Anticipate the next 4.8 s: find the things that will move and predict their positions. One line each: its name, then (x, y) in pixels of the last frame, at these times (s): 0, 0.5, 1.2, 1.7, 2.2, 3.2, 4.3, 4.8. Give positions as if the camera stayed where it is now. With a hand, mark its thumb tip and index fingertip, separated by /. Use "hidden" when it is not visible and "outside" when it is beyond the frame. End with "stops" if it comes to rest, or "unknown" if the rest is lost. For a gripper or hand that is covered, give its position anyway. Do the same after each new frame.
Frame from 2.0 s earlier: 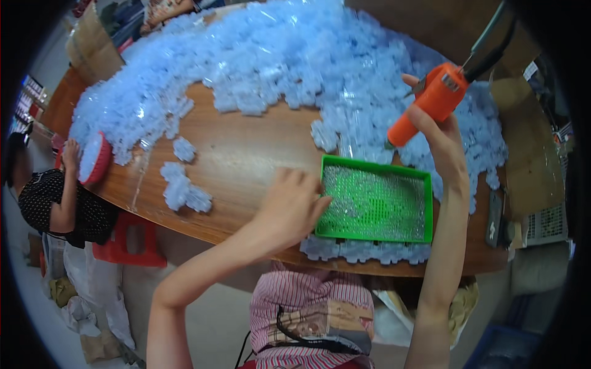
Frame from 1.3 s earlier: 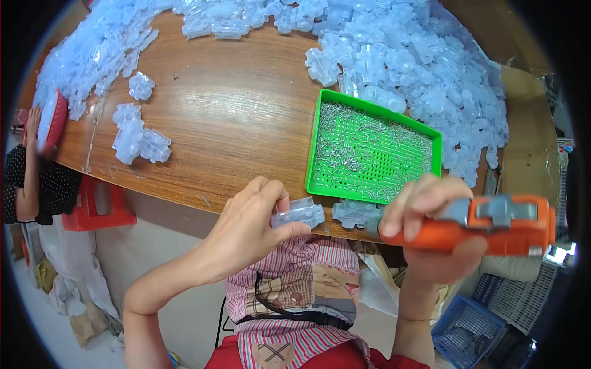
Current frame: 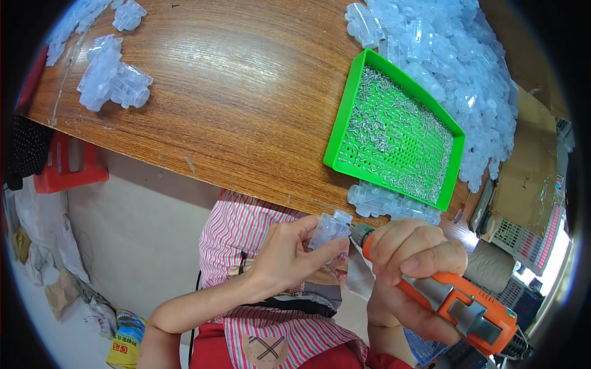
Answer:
orange electric screwdriver: (441, 291) (484, 296) (452, 289) (428, 295) (425, 301) (451, 292) (514, 276) (519, 265)
translucent plastic housing: (330, 232) (320, 239) (331, 225) (331, 225) (332, 226) (319, 230) (278, 187) (253, 100)
left hand: (340, 244)/(333, 238) (331, 251)/(329, 234) (333, 234)/(330, 223) (336, 234)/(330, 225) (341, 234)/(332, 224) (323, 241)/(308, 230) (286, 203)/(262, 176) (351, 204)/(365, 189)
right hand: (391, 303)/(408, 271) (504, 348)/(491, 263) (467, 354)/(442, 263) (431, 364)/(412, 272) (422, 363)/(409, 262) (450, 358)/(425, 261) (531, 308)/(518, 233) (527, 277)/(500, 216)

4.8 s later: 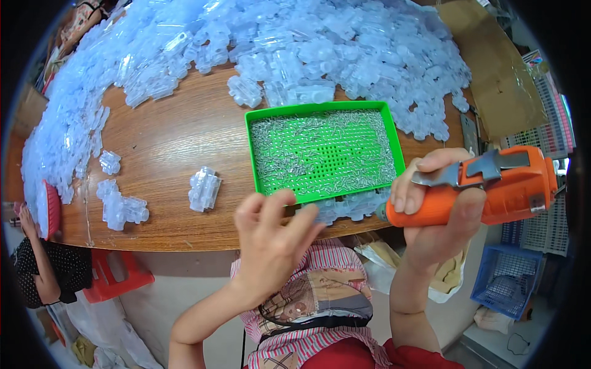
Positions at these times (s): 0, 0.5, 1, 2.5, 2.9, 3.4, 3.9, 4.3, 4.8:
orange electric screwdriver: (473, 192) (471, 215) (437, 234) (338, 267) (390, 262) (356, 259) (338, 259) (327, 267) (389, 249)
translucent plastic housing: (323, 213) (324, 219) (311, 242) (310, 253) (307, 257) (304, 246) (305, 245) (303, 245) (296, 257)
left hand: (305, 224)/(303, 208) (310, 233)/(316, 208) (315, 260)/(300, 223) (317, 259)/(315, 250) (303, 261)/(308, 250) (306, 256)/(298, 250) (312, 255)/(301, 249) (311, 254)/(302, 251) (303, 260)/(295, 252)
right hand: (485, 201)/(422, 158) (478, 229)/(422, 177) (436, 254)/(390, 200) (363, 346)/(311, 251) (441, 330)/(370, 238) (380, 331)/(328, 246) (352, 335)/(315, 251) (342, 336)/(304, 247) (448, 305)/(364, 224)

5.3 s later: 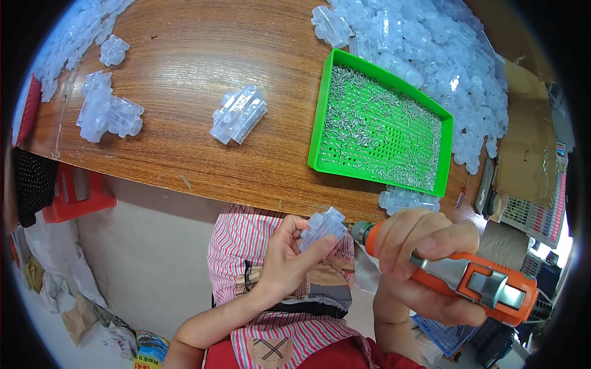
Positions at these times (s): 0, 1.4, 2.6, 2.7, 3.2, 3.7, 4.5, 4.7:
orange electric screwdriver: (452, 270) (518, 266) (520, 258) (515, 257) (479, 270) (455, 262) (426, 272) (486, 269)
translucent plastic housing: (323, 230) (291, 213) (234, 73) stops
translucent plastic housing: (396, 200) (396, 200) (385, 209) (382, 222) (316, 245) (328, 230) stops
left hand: (328, 240)/(316, 230) (300, 222)/(277, 192) (365, 229)/(381, 206) (372, 242)/(389, 191) (339, 263)/(314, 233) (333, 238)/(325, 239) (332, 240)/(323, 236) (326, 234)/(333, 231)
right hand: (467, 344)/(431, 249) (538, 299)/(517, 228) (528, 280)/(499, 209) (526, 282)/(494, 212) (492, 324)/(459, 243) (421, 283)/(437, 243) (412, 339)/(392, 251) (516, 330)/(487, 238)

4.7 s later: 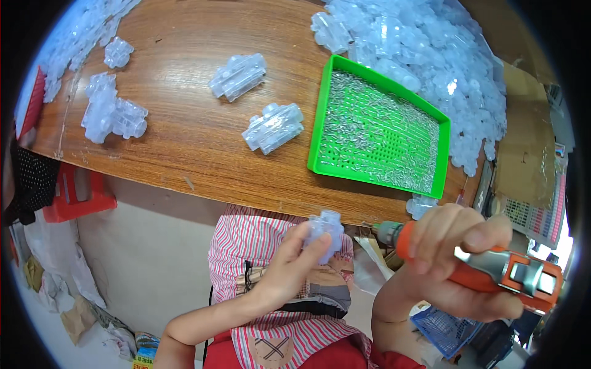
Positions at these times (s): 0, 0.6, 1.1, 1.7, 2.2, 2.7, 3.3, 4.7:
orange electric screwdriver: (478, 265) (442, 261) (427, 254) (482, 263) (459, 270) (436, 266) (420, 276) (522, 257)
translucent plastic housing: (325, 234) (325, 226) (327, 228) (326, 228) (311, 232) (316, 234) (314, 232) (237, 110)
left hand: (325, 235)/(331, 232) (329, 236)/(318, 227) (332, 241)/(319, 229) (329, 239)/(323, 223) (323, 236)/(308, 229) (326, 238)/(313, 232) (325, 237)/(312, 231) (404, 223)/(417, 204)
right hand: (512, 324)/(478, 235) (462, 332)/(417, 239) (434, 318)/(400, 241) (501, 324)/(465, 232) (464, 335)/(436, 241) (414, 297)/(417, 254) (402, 342)/(374, 237) (532, 267)/(508, 217)

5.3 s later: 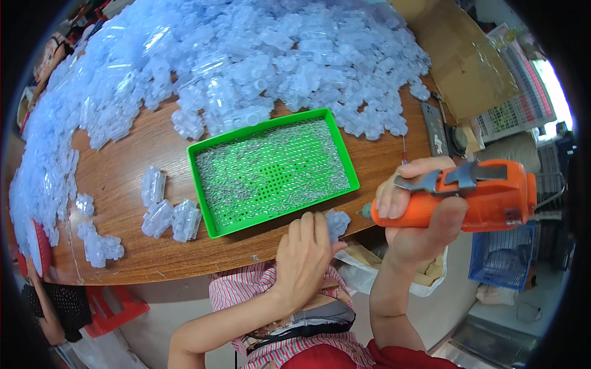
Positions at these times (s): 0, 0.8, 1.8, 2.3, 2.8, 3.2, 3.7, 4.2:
orange electric screwdriver: (452, 198) (289, 280) (258, 287) (278, 275) (316, 284) (286, 284) (269, 300) (335, 275)
translucent plastic housing: (335, 224) (255, 274) (255, 271) (261, 269) (262, 273) (263, 268) (263, 267) (257, 277)
left hand: (338, 246)/(322, 215) (274, 277)/(272, 266) (274, 276)/(277, 268) (279, 273)/(282, 267) (273, 279)/(272, 263) (282, 272)/(270, 265) (283, 271)/(269, 265) (270, 279)/(264, 269)
right hand: (468, 206)/(405, 164) (318, 349)/(256, 263) (242, 302)/(246, 283) (296, 344)/(247, 253) (349, 354)/(281, 266) (306, 358)/(260, 275) (281, 367)/(242, 285) (381, 360)/(280, 254)

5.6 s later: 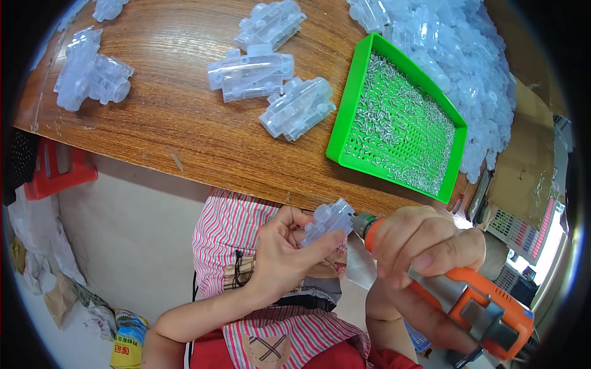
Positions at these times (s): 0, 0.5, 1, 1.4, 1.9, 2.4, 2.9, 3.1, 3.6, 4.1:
translucent plastic housing: (297, 108) (297, 108) (297, 108) (297, 108) (297, 108) (297, 108) (301, 110) (311, 99) (424, 178) (434, 261)
translucent plastic housing: (271, 24) (271, 24) (271, 24) (271, 24) (271, 24) (271, 24) (246, 26) (221, 18) (361, 43) (473, 237)
translucent plastic housing: (250, 73) (250, 73) (250, 73) (250, 73) (250, 73) (250, 73) (251, 78) (238, 66) (350, 161) (446, 266)
translucent plastic housing: (328, 224) (331, 225) (373, 205) (390, 194) (382, 188) (389, 217) (407, 227) (415, 231) (436, 243) (419, 294)
left hand: (335, 233)/(315, 223) (327, 232)/(320, 213) (380, 207)/(373, 158) (381, 205)/(378, 142) (358, 199)/(357, 135) (245, 116)/(263, 15) (242, 102)/(263, 49) (238, 94)/(242, 37) (339, 198)/(375, 109) (426, 289)/(462, 246)
right hand: outside/(427, 267) (552, 251)/(540, 168) (485, 187)/(508, 167) (399, 219)/(391, 178) (400, 218)/(403, 162) (415, 207)/(393, 186) (303, 153)/(303, 113) (295, 131)/(300, 104) (463, 207)/(418, 147) (451, 261)/(430, 258)

